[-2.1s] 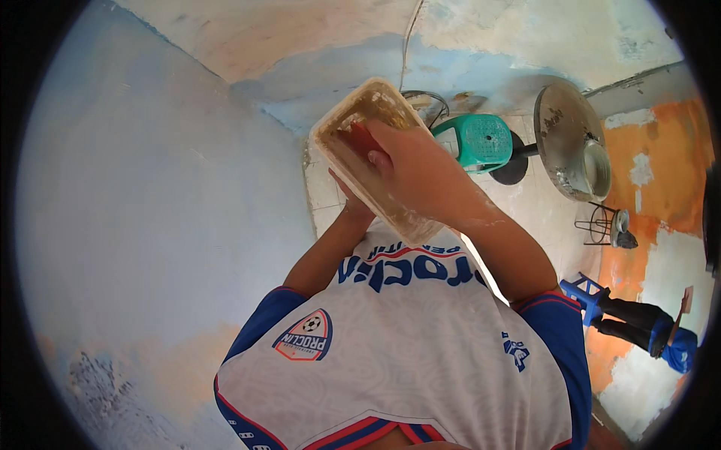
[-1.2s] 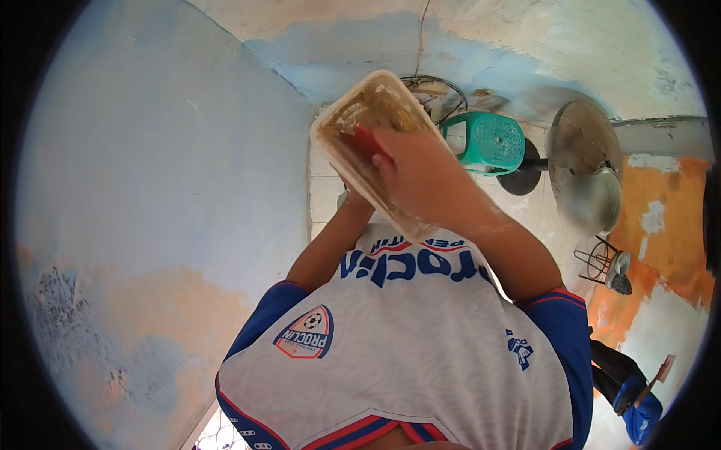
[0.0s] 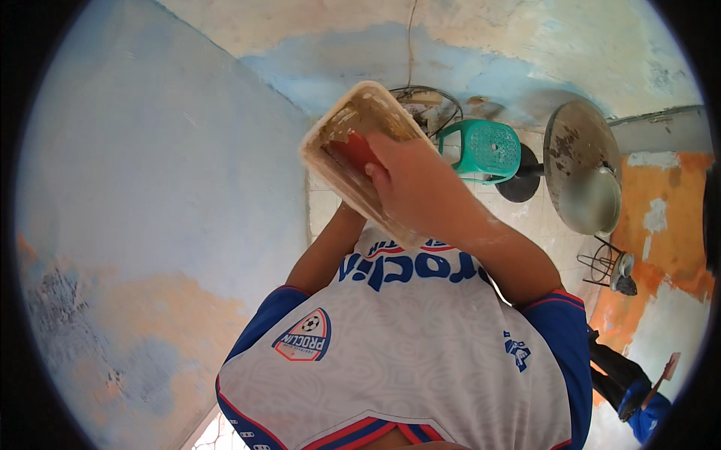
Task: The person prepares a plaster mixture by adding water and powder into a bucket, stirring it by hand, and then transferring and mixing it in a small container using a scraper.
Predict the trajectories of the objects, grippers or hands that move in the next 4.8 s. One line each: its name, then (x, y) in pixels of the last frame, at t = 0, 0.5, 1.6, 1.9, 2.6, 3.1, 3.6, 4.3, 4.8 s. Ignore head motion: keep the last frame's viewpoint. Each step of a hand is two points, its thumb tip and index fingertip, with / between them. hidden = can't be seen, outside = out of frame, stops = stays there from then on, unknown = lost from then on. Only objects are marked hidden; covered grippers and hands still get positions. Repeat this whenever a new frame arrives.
white rectangular plastic tub: hidden hidden (357, 157) (357, 171) (361, 202) (354, 193) (358, 196) (390, 198) (424, 201)
red plastic scraper: (356, 152) (302, 145) (319, 132) (340, 190) (328, 213) (324, 194) (330, 197) (370, 218) (403, 209)
right hand: (375, 162)/(374, 150) (320, 163)/(317, 144) (337, 130)/(336, 117) (366, 180)/(343, 176) (350, 198)/(331, 196) (357, 187)/(334, 185) (364, 194)/(336, 192) (398, 209)/(372, 208) (441, 203)/(422, 200)

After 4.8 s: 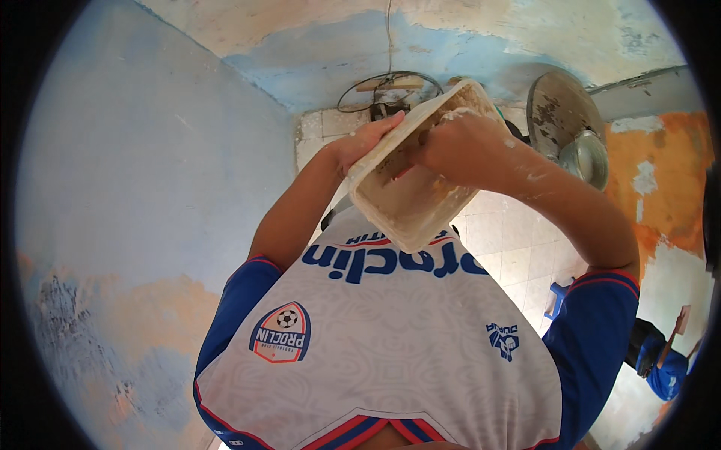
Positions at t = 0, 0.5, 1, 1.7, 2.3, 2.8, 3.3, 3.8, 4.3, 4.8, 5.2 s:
white rectangular plastic tub: (425, 164) (438, 169) (450, 176) (460, 179) (441, 171) (396, 161) (363, 172) (334, 174) (350, 180) (419, 205) (464, 234)
red plastic scraper: (408, 169) (431, 158) (447, 173) (448, 177) (444, 191) (374, 176) (348, 178) (315, 169) (330, 184) (383, 204) (453, 247)
left hand: (401, 114)/(426, 134) (418, 115)/(442, 134) (432, 123)/(455, 139) (442, 123)/(468, 146) (424, 118)/(448, 137) (372, 110)/(401, 131) (340, 117)/(369, 140) (319, 124)/(347, 147) (334, 131)/(364, 157) (400, 162)/(420, 188) (459, 187)/(476, 210)
right hand: (443, 158)/(424, 159) (468, 157)/(444, 149) (489, 167)/(467, 163) (478, 166)/(456, 162) (465, 175)/(440, 178) (410, 160)/(391, 162) (380, 163)/(360, 165) (339, 164)/(325, 163) (358, 177)/(340, 178) (426, 208)/(398, 206) (489, 251)/(462, 244)

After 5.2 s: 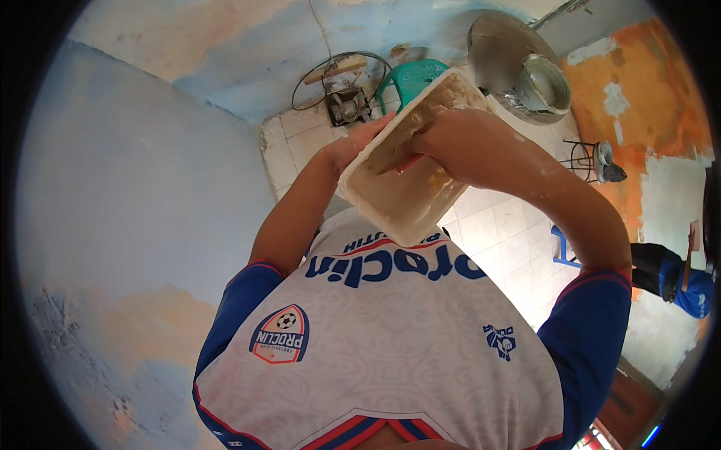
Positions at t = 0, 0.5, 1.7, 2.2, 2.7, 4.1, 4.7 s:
white rectangular plastic tub: (419, 156) (450, 168) (455, 160) (449, 133) (437, 98) (460, 84) (431, 97)
red plastic scraper: (404, 163) (444, 159) (443, 149) (445, 146) (424, 82) (465, 71) (404, 79)
left hand: (396, 109)/(425, 131) (424, 123)/(444, 139) (424, 115)/(447, 128) (423, 91)/(445, 114) (411, 62)/(434, 81) (433, 43)/(453, 63) (400, 58)/(420, 78)
right hand: (444, 155)/(413, 158) (476, 154)/(452, 155) (478, 155)/(456, 155) (466, 133)/(447, 140) (453, 75)/(434, 76) (485, 64)/(467, 68) (440, 79)/(415, 82)

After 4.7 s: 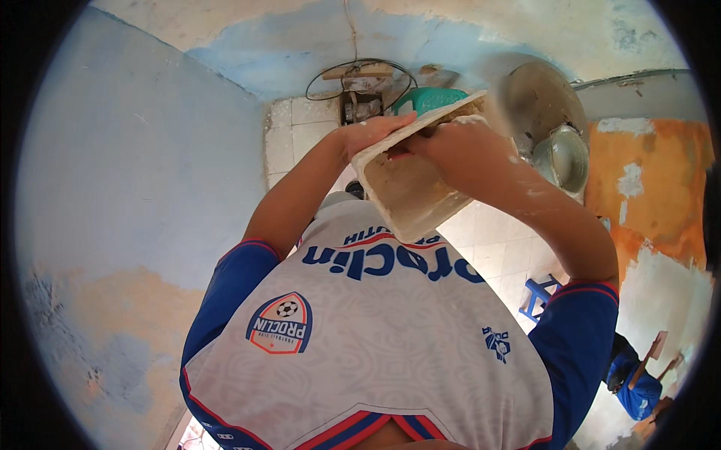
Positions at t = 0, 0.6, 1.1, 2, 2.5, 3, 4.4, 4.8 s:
white rectangular plastic tub: (430, 165) (426, 162) (429, 163) (418, 167) (412, 173) (413, 162) (423, 169) (432, 168)
red plastic scraper: (401, 152) (388, 164) (383, 157) (398, 181) (376, 180) (379, 177) (375, 170) (385, 179)
right hand: (441, 165)/(413, 158) (431, 169)/(405, 163) (420, 169)/(393, 156) (425, 179)/(400, 176) (415, 178)/(387, 173) (415, 179)/(394, 171) (420, 177)/(390, 169) (430, 188)/(409, 176)

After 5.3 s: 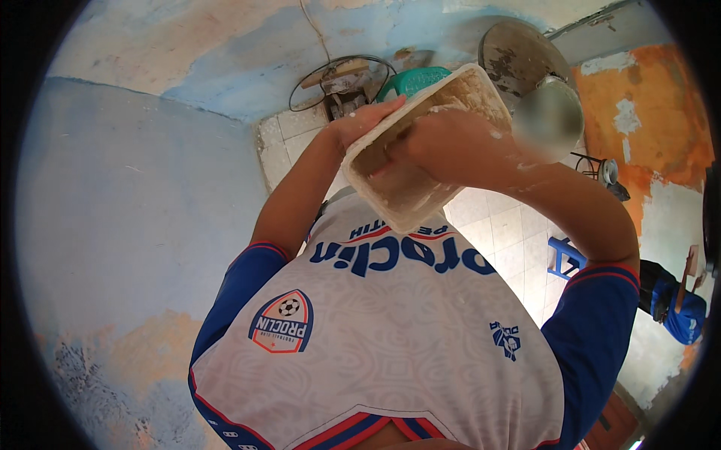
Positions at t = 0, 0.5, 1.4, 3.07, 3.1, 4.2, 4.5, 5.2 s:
white rectangular plastic tub: (426, 146) (424, 143) (438, 141) (571, 86) (572, 86) (586, 86) (579, 77) (543, 101)
red plastic scraper: (384, 169) (381, 170) (434, 152) (591, 82) (593, 85) (617, 93) (627, 90) (553, 97)
left hand: (405, 97)/(425, 122) (401, 91)/(423, 115) (417, 91)/(443, 114) (556, 55)/(566, 70) (558, 55)/(566, 70) (575, 74)/(581, 75) (567, 73)/(573, 73) (534, 102)/(536, 93)
right hand: (432, 157)/(407, 158) (429, 157)/(401, 157) (457, 144)/(433, 144) (600, 77)/(591, 80) (601, 79)/(592, 82) (623, 84)/(616, 85) (633, 82)/(624, 89) (580, 98)/(570, 95)

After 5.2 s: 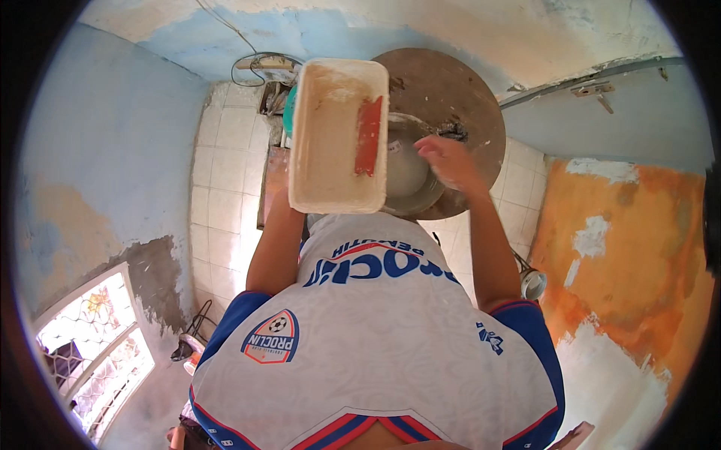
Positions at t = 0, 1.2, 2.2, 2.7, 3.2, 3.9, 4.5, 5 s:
white rectangular plastic tub: (339, 136) hidden hidden hidden hidden hidden (330, 139) (312, 153)
red plastic scraper: (368, 136) hidden hidden hidden hidden hidden (353, 130) (333, 147)
right hand: (433, 155)/(419, 146) (404, 156)/(398, 161) (398, 180)/(399, 178) (406, 189)/(404, 185) (402, 157)/(401, 157) (405, 156)/(407, 158) (403, 171)/(408, 166) (399, 166)/(405, 162)

